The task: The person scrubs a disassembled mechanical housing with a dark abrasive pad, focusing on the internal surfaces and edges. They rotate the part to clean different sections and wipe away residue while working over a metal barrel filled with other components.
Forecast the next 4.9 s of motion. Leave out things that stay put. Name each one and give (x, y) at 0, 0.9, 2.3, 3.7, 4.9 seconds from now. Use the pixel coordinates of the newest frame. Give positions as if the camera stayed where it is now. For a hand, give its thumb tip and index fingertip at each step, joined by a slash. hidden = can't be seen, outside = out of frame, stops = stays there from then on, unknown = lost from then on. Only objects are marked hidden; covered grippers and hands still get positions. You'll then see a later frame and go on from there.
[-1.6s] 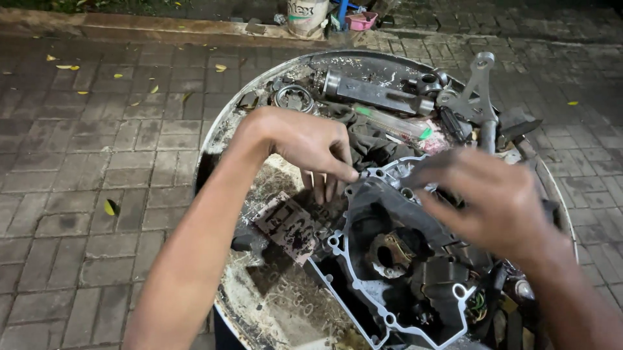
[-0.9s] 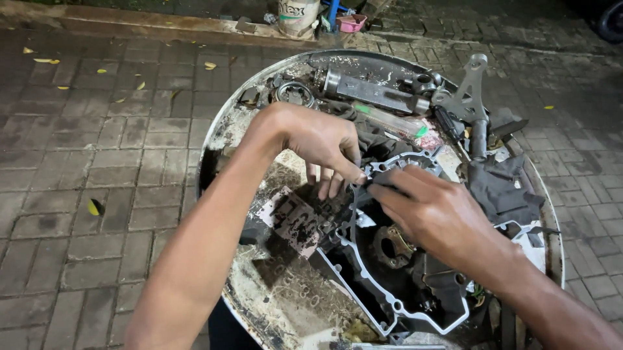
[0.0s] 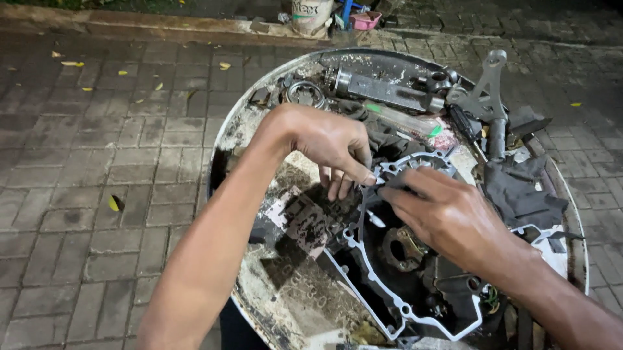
dark abrasive pad: (397, 183) (445, 150) (399, 176) stops
right hand: (399, 204)/(390, 195) (434, 177)/(432, 168) (397, 188)/(411, 178) (394, 195)/(405, 179) (397, 183)/(407, 171)

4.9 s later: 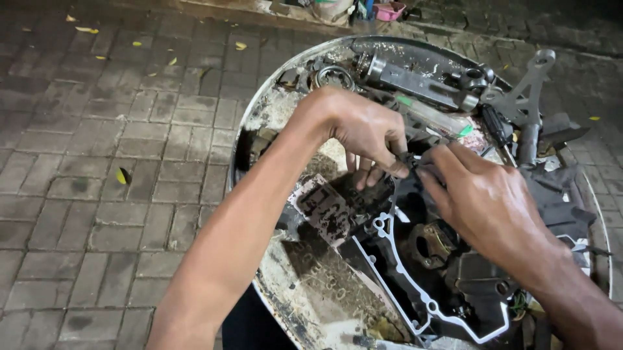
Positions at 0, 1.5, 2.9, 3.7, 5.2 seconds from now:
dark abrasive pad: (428, 170) (424, 163) (428, 157) (429, 168) (427, 182)
left hand: (393, 181)/(374, 180) (401, 179)/(378, 177) (400, 177)/(388, 181) (404, 176)/(384, 178) (400, 177)/(375, 176)
right hand: (429, 178)/(441, 167) (433, 185)/(438, 167) (431, 175)/(440, 157) (436, 182)/(430, 166) (438, 207)/(424, 193)

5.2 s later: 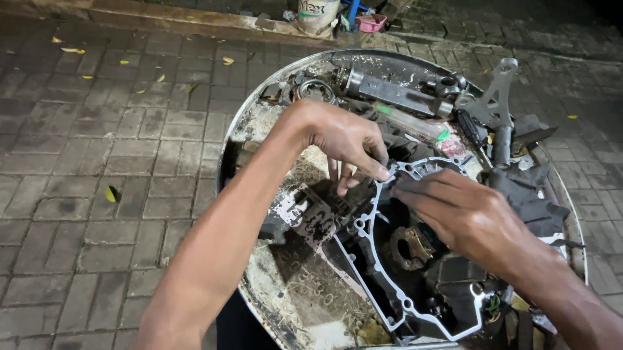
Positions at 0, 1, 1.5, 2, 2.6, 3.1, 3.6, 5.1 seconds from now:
dark abrasive pad: (409, 185) (403, 183) (399, 189) (423, 191) (420, 163) (434, 179) (473, 158) (404, 195)
left hand: (381, 181)/(359, 182) (379, 180)/(362, 181) (377, 183)/(354, 184) (381, 181)/(372, 184) (380, 185)/(359, 186) (375, 176)/(370, 177) (380, 148)/(354, 164) (367, 210)/(358, 196)
right hand: (421, 209)/(407, 196) (416, 194)/(405, 191) (407, 210)/(396, 205) (429, 207)/(427, 197) (422, 183)/(413, 159) (429, 194)/(424, 172) (474, 173)/(480, 151) (424, 214)/(409, 191)

